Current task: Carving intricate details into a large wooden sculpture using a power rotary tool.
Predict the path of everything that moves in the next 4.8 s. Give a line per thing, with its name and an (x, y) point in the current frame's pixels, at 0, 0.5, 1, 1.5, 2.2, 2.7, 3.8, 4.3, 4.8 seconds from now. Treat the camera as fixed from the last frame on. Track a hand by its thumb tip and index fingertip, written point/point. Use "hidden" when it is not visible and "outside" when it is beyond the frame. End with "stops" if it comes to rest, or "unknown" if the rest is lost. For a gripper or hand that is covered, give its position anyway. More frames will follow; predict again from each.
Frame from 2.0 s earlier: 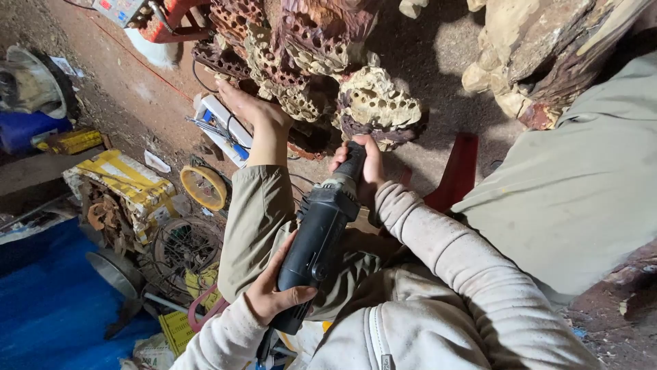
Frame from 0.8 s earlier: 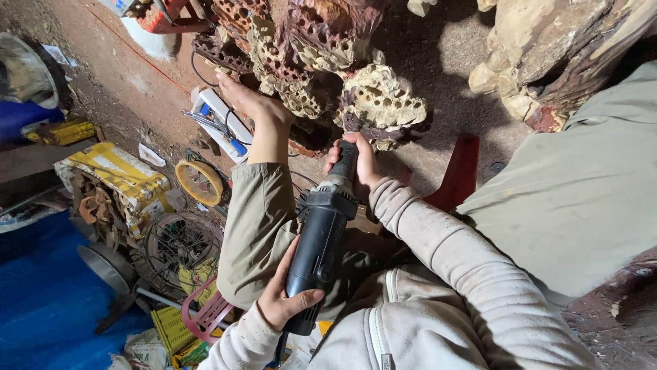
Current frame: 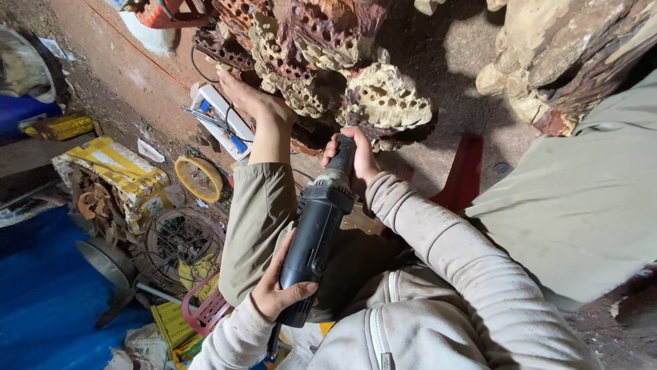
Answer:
black electric rotary grinder: (319, 228) (322, 227) (325, 232) (326, 233) (330, 226) (325, 230) (326, 217) (329, 219) (335, 216)
left hand: (221, 75)/(222, 74) (219, 77)/(222, 76) (221, 75)/(218, 89) (248, 77)/(227, 78) (264, 98)/(235, 84) (313, 293)/(303, 229) (319, 274)/(307, 209) (323, 277)/(310, 216) (330, 276)/(315, 214)
right hand: (345, 131)/(338, 137) (347, 130)/(340, 136) (363, 135)/(356, 145) (365, 137)/(357, 145) (373, 131)/(365, 139) (362, 135)/(354, 141) (380, 128)/(371, 134) (376, 127)/(368, 135) (381, 124)/(373, 132)

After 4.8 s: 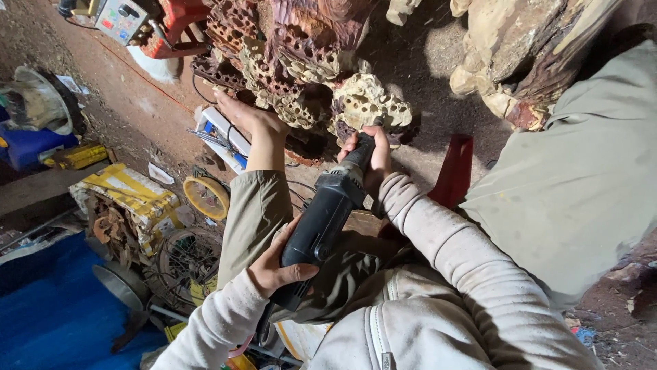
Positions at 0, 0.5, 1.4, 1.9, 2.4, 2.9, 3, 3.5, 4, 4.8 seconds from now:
black electric rotary grinder: (325, 216) (325, 218) (335, 213) (334, 218) (336, 221) (338, 223) (339, 221) (336, 224) (339, 220) (341, 219)
left hand: (321, 274)/(306, 216) (319, 273)/(305, 214) (329, 266)/(316, 211) (326, 271)/(312, 218) (325, 275)/(320, 223) (327, 278)/(320, 222) (335, 274)/(321, 219) (333, 275)/(319, 222) (335, 274)/(321, 223) (335, 272)/(324, 218)

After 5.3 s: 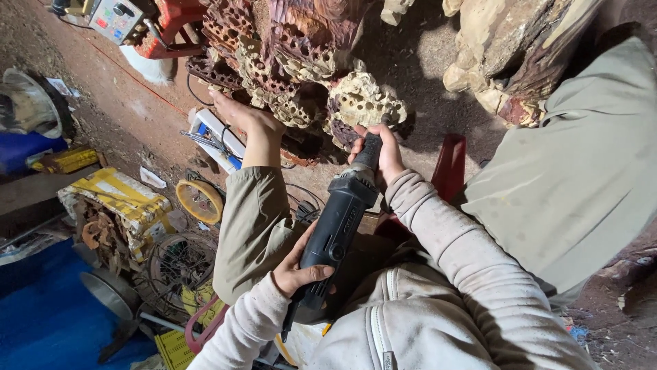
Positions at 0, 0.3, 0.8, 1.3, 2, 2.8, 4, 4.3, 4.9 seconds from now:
left hand: (335, 272)/(322, 218) (335, 272)/(322, 219) (329, 265)/(318, 219) (330, 266)/(319, 213) (321, 264)/(313, 212) (331, 265)/(321, 214) (336, 264)/(325, 210) (334, 265)/(322, 210) (330, 270)/(320, 217)

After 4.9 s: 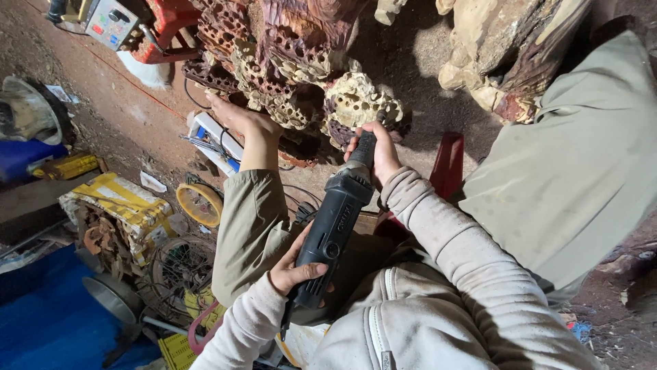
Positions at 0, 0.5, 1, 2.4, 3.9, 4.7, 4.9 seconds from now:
left hand: (328, 273)/(318, 221) (328, 266)/(316, 216) (328, 267)/(318, 216) (327, 266)/(319, 207) (319, 280)/(313, 225) (320, 276)/(316, 221) (319, 271)/(316, 217)

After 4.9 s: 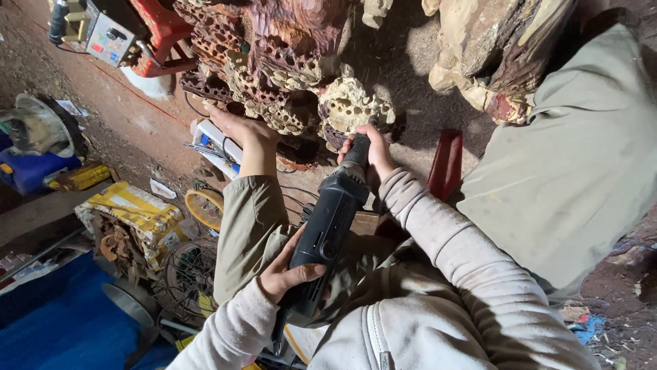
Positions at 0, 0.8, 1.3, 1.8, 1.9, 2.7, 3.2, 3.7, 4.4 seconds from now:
black electric rotary grinder: (331, 217) (326, 226) (329, 222) (327, 225) (327, 225) (330, 227) (330, 223) (328, 218) (361, 260)
left hand: (315, 275)/(313, 222) (316, 285)/(310, 231) (317, 280)/(310, 228) (315, 283)/(310, 230) (315, 283)/(311, 230) (317, 285)/(312, 231) (325, 278)/(314, 225) (315, 276)/(312, 224) (351, 320)/(347, 264)
right hand: (359, 128)/(354, 136) (354, 134)/(348, 138) (359, 130)/(350, 135) (354, 135)/(349, 138) (354, 136)/(348, 136) (356, 136)/(348, 137) (361, 131)/(351, 136) (359, 129)/(355, 136) (375, 164)/(370, 166)

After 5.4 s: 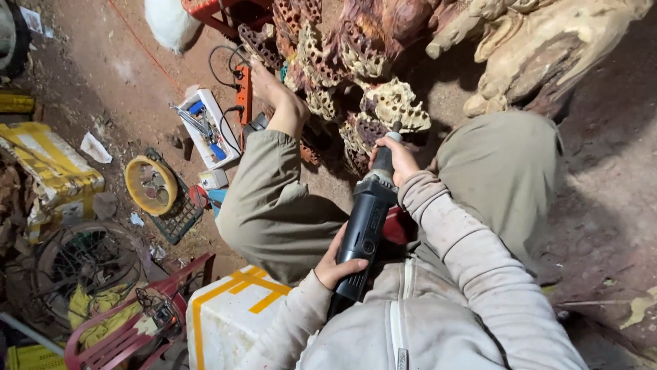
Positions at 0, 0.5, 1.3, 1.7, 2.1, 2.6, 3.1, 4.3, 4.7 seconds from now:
black electric rotary grinder: (365, 221) (376, 204) (373, 207) stops
left hand: (373, 260)/(352, 216) (386, 243)/(363, 202) (381, 239)/(359, 202) (374, 242)/(354, 206) (375, 240)/(355, 205) (372, 243)/(353, 205) (373, 244)/(354, 207) (375, 242)/(356, 205) (368, 246)/(352, 210)
right hand: (375, 141)/(377, 147) (388, 131)/(388, 138) (382, 135)/(384, 140) (382, 137)/(386, 142) (383, 133)/(384, 140) (383, 132)/(382, 140) (382, 134)/(383, 141) (378, 129)/(377, 139) (377, 131)/(378, 141)

